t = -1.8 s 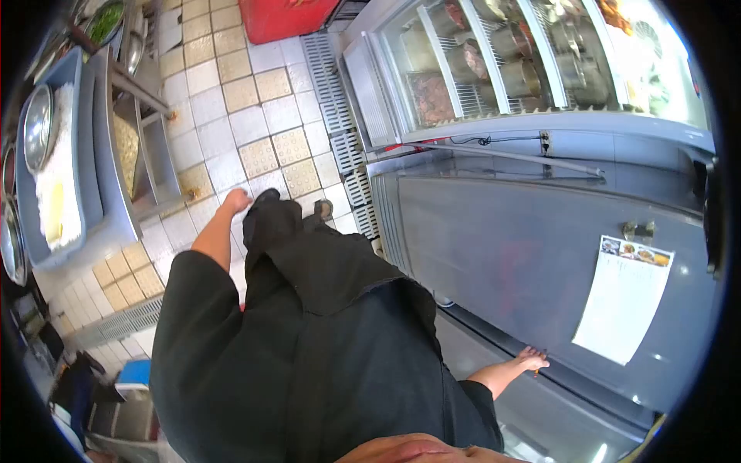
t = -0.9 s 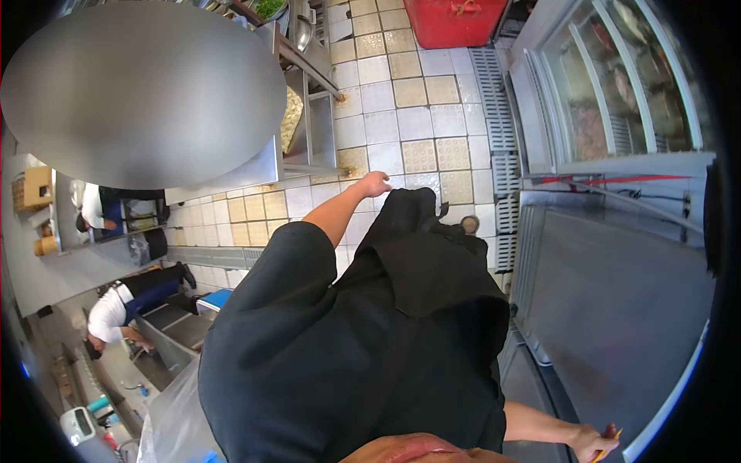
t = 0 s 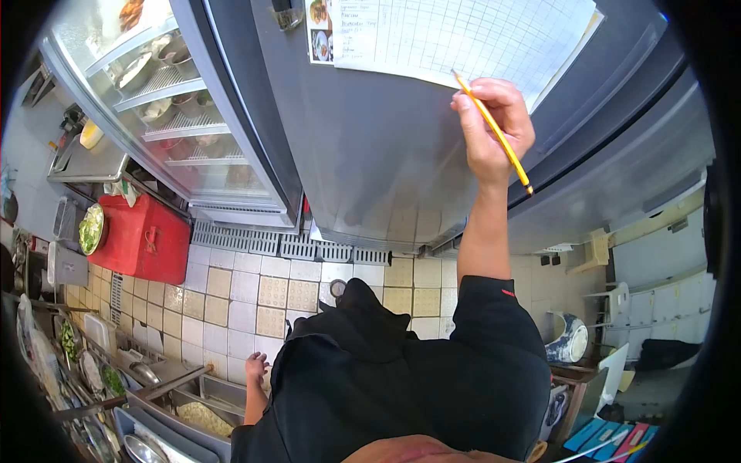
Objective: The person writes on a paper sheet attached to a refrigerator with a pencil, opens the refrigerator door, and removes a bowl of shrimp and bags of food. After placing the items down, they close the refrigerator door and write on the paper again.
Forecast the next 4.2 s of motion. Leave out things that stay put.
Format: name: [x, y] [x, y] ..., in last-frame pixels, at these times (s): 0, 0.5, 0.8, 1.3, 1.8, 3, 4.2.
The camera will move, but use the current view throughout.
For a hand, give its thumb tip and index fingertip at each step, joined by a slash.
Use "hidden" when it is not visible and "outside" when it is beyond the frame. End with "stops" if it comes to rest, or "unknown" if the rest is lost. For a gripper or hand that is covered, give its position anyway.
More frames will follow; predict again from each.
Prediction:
yellow pencil: [493, 131] [460, 96] [450, 97] stops
left hand: [266, 358]/[261, 354] [274, 372]/[273, 372] [269, 370]/[267, 370] stops
right hand: [463, 99]/[473, 96] [425, 66]/[433, 68] [421, 63]/[429, 67] stops

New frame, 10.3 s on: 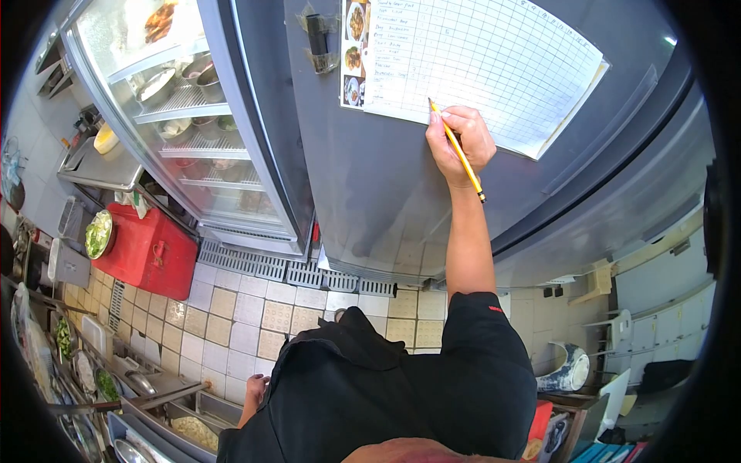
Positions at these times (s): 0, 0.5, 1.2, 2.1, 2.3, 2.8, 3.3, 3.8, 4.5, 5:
yellow pencil: [456, 149] [455, 150] [456, 153] [455, 151] [456, 149] [459, 149] [463, 154] [461, 157] [453, 164] [456, 165]
right hand: [437, 112]/[447, 121] [436, 114]/[446, 120] [437, 117]/[447, 122] [436, 113]/[446, 121] [437, 113]/[446, 121] [438, 115]/[447, 121] [439, 119]/[449, 125] [441, 121]/[448, 129] [434, 131]/[440, 137] [435, 132]/[441, 137]

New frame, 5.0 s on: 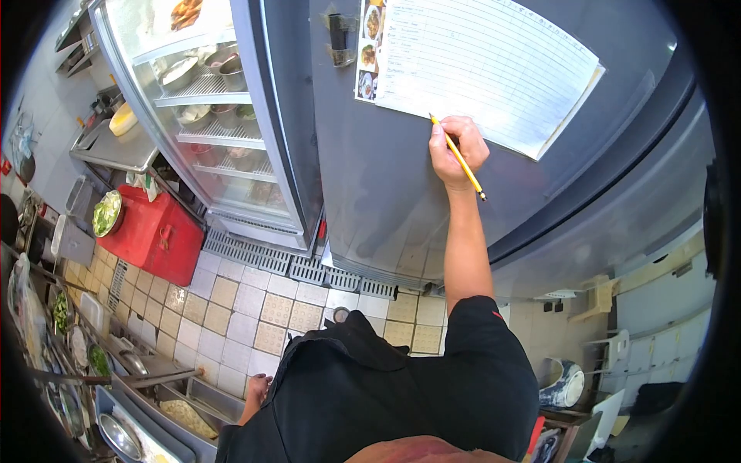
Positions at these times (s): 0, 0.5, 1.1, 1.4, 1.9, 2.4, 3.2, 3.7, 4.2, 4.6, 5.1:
yellow pencil: [457, 156] [461, 157] hidden hidden hidden hidden hidden hidden hidden [598, 333] [602, 356]
glass refrigerator door: hidden hidden [648, 274] [648, 274] [648, 274] [648, 274] [648, 274] [622, 253] [627, 258] [646, 293] [642, 314]
left hand: [271, 378]/[266, 375] [275, 372]/[270, 370] [277, 344]/[274, 343] [292, 332]/[299, 329] [390, 328]/[389, 322] [455, 323]/[450, 320] [613, 268]/[610, 249] [606, 263]/[606, 252] [607, 271]/[609, 260] [592, 311]/[595, 302] [567, 327]/[567, 323]
right hand: [439, 125]/[445, 130] [443, 127]/[449, 132] [417, 368]/[414, 371] [429, 393]/[425, 396] [468, 400]/[464, 402] [485, 410]/[482, 411] [540, 414]/[536, 414] [561, 404]/[558, 405] [581, 356]/[579, 357] [597, 327]/[594, 328] [600, 348]/[604, 348]

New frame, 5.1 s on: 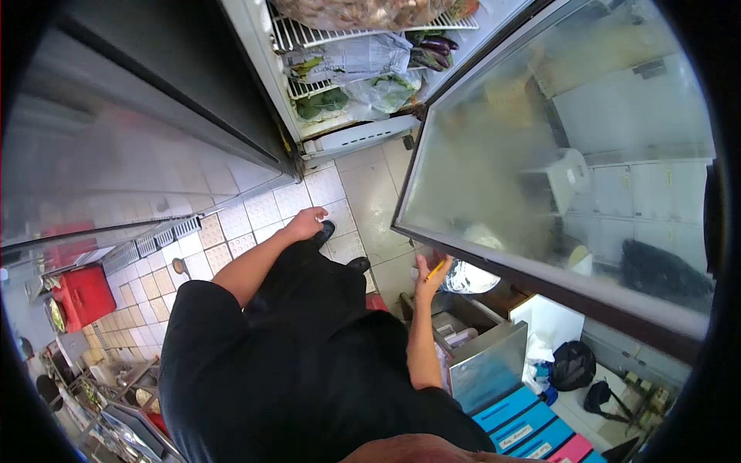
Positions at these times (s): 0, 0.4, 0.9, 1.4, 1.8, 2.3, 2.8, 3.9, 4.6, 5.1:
yellow pencil: [435, 271] [476, 264] [483, 263] [489, 261] [493, 260] [475, 258] hidden [43, 287] hidden hidden
glass refrigerator door: [556, 162] [506, 183] [467, 192] [455, 193] [471, 188] [523, 155] [517, 63] stops
clear plastic bag of greens: [384, 91] [384, 91] [376, 108] [361, 108] [369, 100] [385, 94] [385, 94] hidden hidden hidden
left hand: [318, 223]/[325, 213] [364, 162]/[367, 142] [375, 96]/[385, 71] [372, 97]/[383, 79] [367, 129]/[378, 111] [237, 304]/[227, 300] [206, 323]/[203, 315] [167, 374]/[170, 373] [144, 359]/[147, 358] [100, 326]/[101, 323]
right hand: [421, 256]/[444, 250] [479, 242]/[492, 249] [507, 236]/[511, 235] [510, 235]/[515, 232] [502, 239]/[508, 240] [473, 241]/[483, 241] [363, 253]/[357, 259] [48, 298]/[50, 297] unknown

